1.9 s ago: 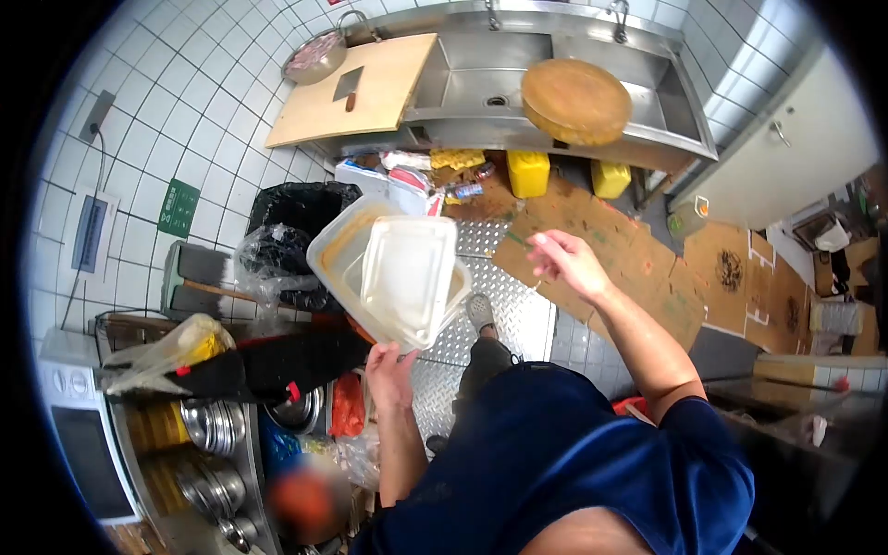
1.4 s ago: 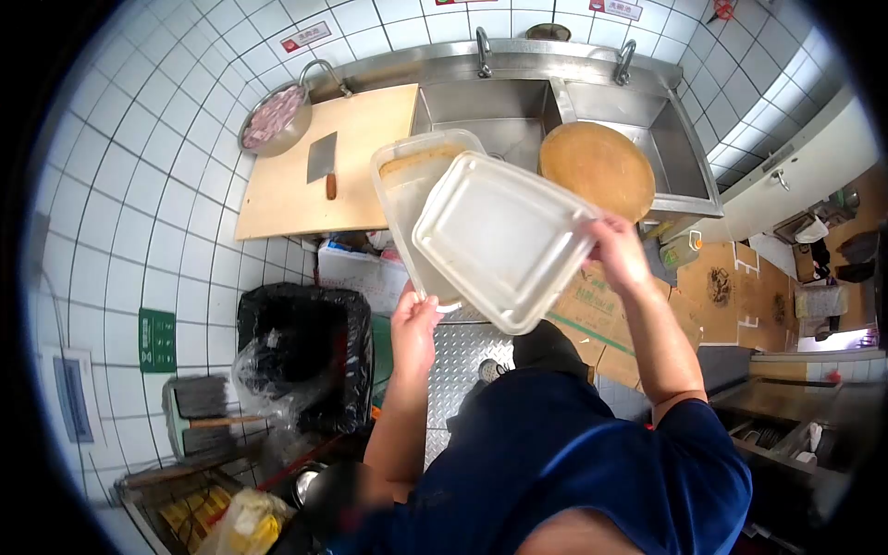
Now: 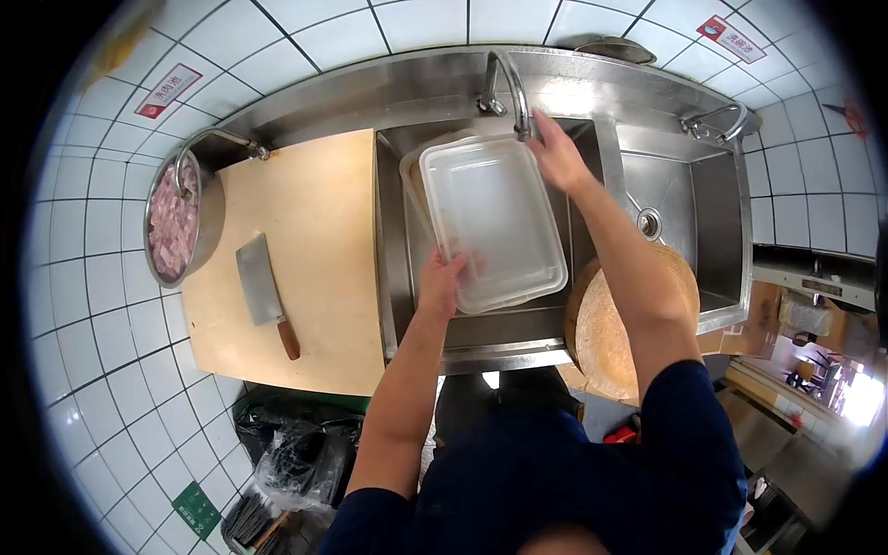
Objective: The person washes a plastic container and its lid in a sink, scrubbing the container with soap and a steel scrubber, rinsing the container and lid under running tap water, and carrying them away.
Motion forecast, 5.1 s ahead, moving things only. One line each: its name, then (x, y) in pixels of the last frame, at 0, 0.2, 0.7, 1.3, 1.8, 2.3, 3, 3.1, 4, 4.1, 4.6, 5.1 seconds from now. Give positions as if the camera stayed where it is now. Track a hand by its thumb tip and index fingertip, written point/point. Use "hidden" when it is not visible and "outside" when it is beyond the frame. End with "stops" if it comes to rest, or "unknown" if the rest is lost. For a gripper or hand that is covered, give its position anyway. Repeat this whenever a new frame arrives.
translucent rectangular plastic lid: (493, 222) (502, 222) (505, 221) (511, 197) (485, 238) (487, 221) (442, 207) (453, 184) (474, 214) (476, 210) (501, 235) (461, 196)
left hand: (466, 256)/(461, 241) (470, 257)/(467, 243) (477, 254)/(474, 241) (478, 224)/(480, 223) (452, 257)/(456, 241) (472, 254)/(472, 240) (449, 245)/(446, 232) (453, 248)/(448, 233) (453, 259)/(452, 243) (481, 260)/(480, 239) (516, 296)/(523, 264) (472, 259)/(470, 238)
right hand: (528, 139)/(535, 112) (490, 115)/(492, 98) (493, 148)/(489, 113) (544, 173)/(541, 168) (512, 163)/(516, 153) (502, 141)/(488, 144) (501, 158)/(484, 162) (506, 156)/(484, 161) (513, 172)/(531, 164) (486, 190)/(505, 174) (501, 157)/(517, 142) (509, 214)/(533, 176)

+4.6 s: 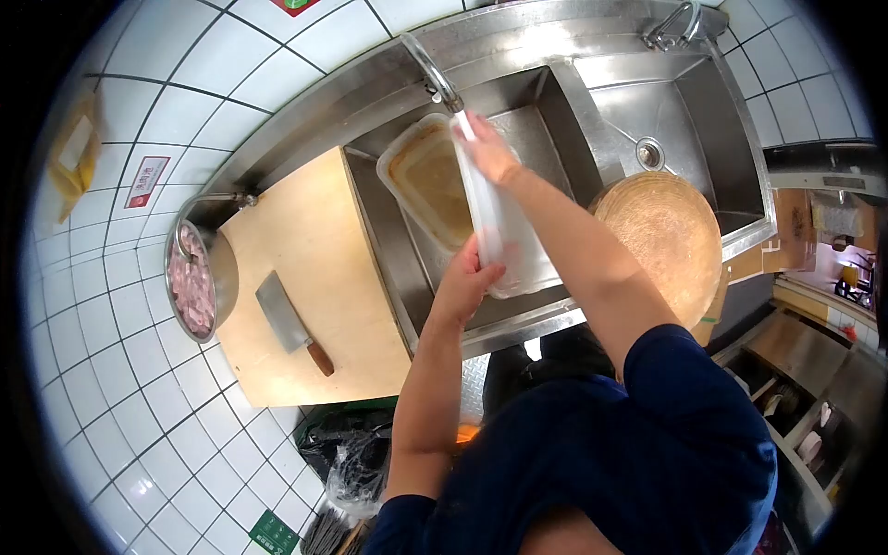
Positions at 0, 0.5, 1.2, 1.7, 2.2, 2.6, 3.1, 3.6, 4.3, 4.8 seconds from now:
translucent rectangular plastic lid: (488, 208) (438, 182) (461, 187) (293, 243) (320, 269) stops
left hand: (501, 267)/(502, 233) (454, 241)/(448, 221) (457, 250)/(452, 234) (326, 314)/(319, 317) (373, 306)/(344, 298) (415, 300)/(393, 288) (418, 315)/(398, 303) (398, 361)/(378, 349) (405, 369)/(389, 360) (395, 372)/(380, 363)
right hand: (456, 134)/(472, 114) (478, 187)/(491, 142) (525, 169)/(529, 165) (452, 124)/(438, 127) (449, 114)/(438, 121) (445, 119)/(441, 124) (452, 119)/(447, 122) (452, 119)/(445, 132) (456, 84)/(442, 94) (498, 157)/(508, 160)

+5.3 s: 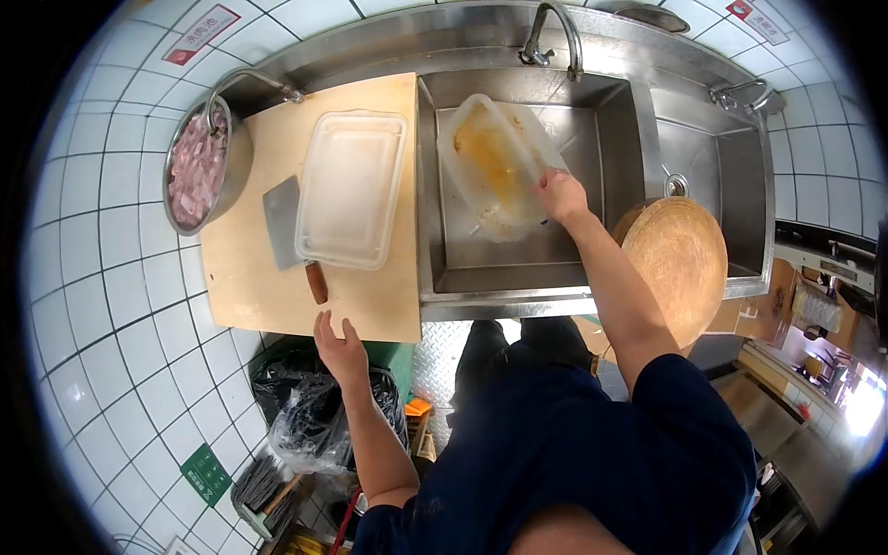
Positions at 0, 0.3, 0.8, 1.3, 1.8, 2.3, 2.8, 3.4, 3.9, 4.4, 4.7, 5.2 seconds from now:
translucent plastic container with blue handles: (499, 166) (516, 163) (552, 146) (557, 151) (531, 170) (532, 184) (513, 151) (504, 167) (493, 204) (486, 179) stops
left hand: (344, 321)/(329, 311) (362, 323)/(348, 312) (382, 322)/(369, 310) (400, 316)/(388, 303) (409, 316)/(398, 302) (424, 309)/(414, 296) unknown
right hand: (536, 187)/(546, 182) (561, 197)/(568, 197) (554, 185)/(553, 190) (561, 181)/(563, 186) (568, 166)/(565, 174) (573, 184)/(570, 189) (555, 205)/(542, 199) (539, 222)/(515, 220) (560, 244)/(552, 222) (540, 229)/(547, 193) (626, 255)/(648, 218) (836, 311)/(847, 264)

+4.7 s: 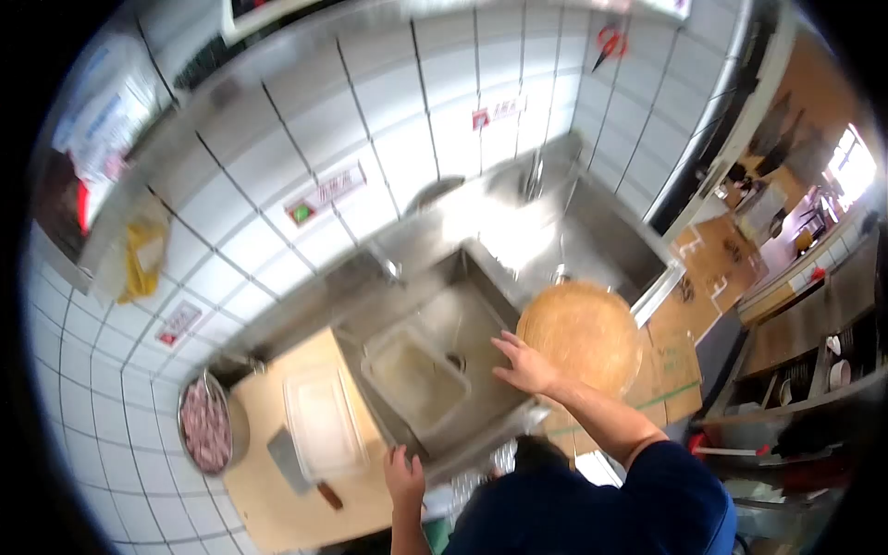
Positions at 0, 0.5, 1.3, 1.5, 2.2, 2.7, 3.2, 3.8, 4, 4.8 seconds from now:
steel wool scrubber: hidden (197, 60) (197, 60) (196, 64) (192, 76) (182, 31) (291, 210) (465, 396) (488, 382) (572, 318)
left hand: (416, 459)/(404, 448) (422, 459)/(409, 445) (95, 199)/(99, 166) (123, 107)/(141, 130) (183, 81)/(202, 77) (158, 49)/(166, 28) unknown
right hand: (496, 366)/(495, 333) (609, 252)/(601, 213) (647, 283)/(644, 256) (670, 308)/(670, 287) (676, 336)/(678, 317) (673, 326)/(676, 305) (576, 326)/(567, 298) (484, 392)/(460, 393) (502, 387)/(494, 378) (585, 325)/(578, 309)

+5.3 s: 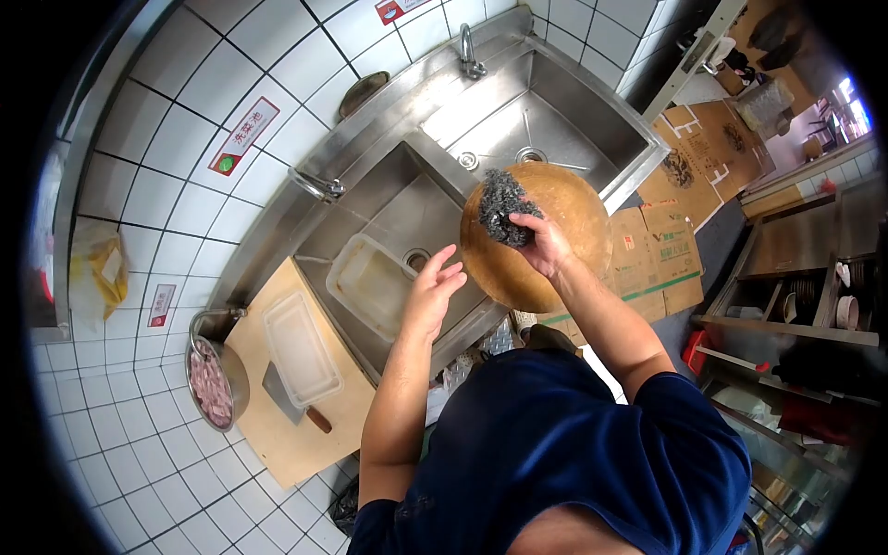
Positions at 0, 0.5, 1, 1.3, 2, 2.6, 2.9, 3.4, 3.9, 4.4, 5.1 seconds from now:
steel wool scrubber: (505, 208) (492, 215) (487, 207) (459, 212) (448, 216) (449, 217) (460, 215) (529, 198) (596, 206) (612, 210) (620, 212)
left hand: (462, 277)/(454, 249) (446, 289)/(438, 263) (425, 468)/(441, 469) (440, 500)/(454, 501) (441, 492)/(452, 492) (439, 484)/(447, 484) (431, 456)/(437, 456) (393, 318)/(384, 315) unknown
right hand: (515, 217)/(514, 198) (501, 224)/(501, 204) (497, 214)/(493, 196) (468, 218)/(464, 202) (456, 221)/(452, 205) (458, 222)/(453, 205) (468, 222)/(463, 210) (537, 207)/(530, 188) (606, 221)/(600, 198) (622, 225)/(616, 202) (631, 226)/(624, 203)

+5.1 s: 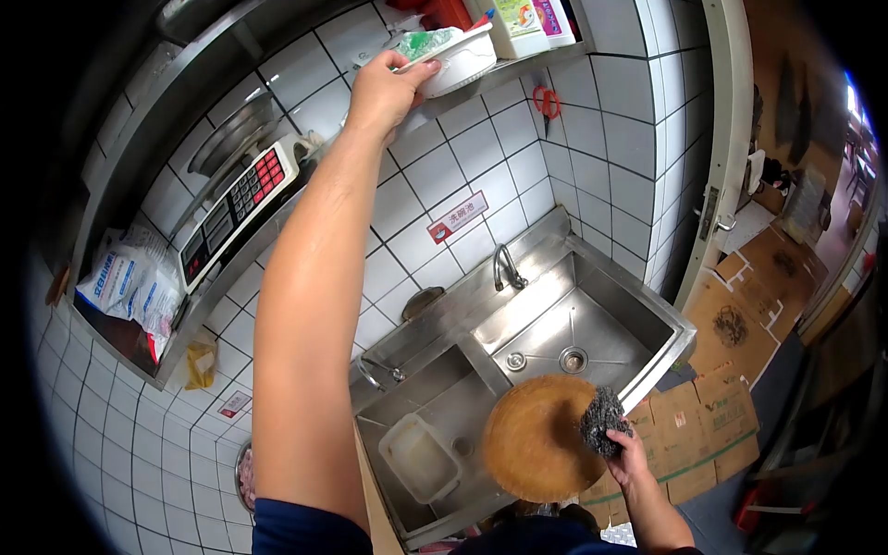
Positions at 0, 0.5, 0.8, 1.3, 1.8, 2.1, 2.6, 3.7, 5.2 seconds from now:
steel wool scrubber: (604, 422) (571, 399) (521, 420) (423, 463) (391, 477) (382, 483) (374, 497) (392, 528) (395, 525)
white soap bowl with toothbrush: (451, 62) (434, 244) (404, 407) (362, 517) (370, 538) stops
soapy green scouring pad: (423, 44) (405, 233) (383, 408) (351, 520) (360, 542) (347, 538) (352, 542) (363, 543) (371, 535)
left hand: (436, 68)/(418, 75) (395, 303)/(383, 292) (395, 450)/(381, 445) (368, 539)/(359, 536) outside outside/(337, 546) (347, 547)/(343, 538) (363, 549)/(359, 548) (369, 546)/(363, 542)
right hand: (609, 434)/(611, 412) (577, 413)/(577, 390) (528, 429)/(529, 409) (425, 469)/(428, 453) (391, 479)/(395, 472) (382, 486)/(385, 479) (373, 501)/(378, 488) (390, 532)/(395, 519) (394, 527)/(395, 516)

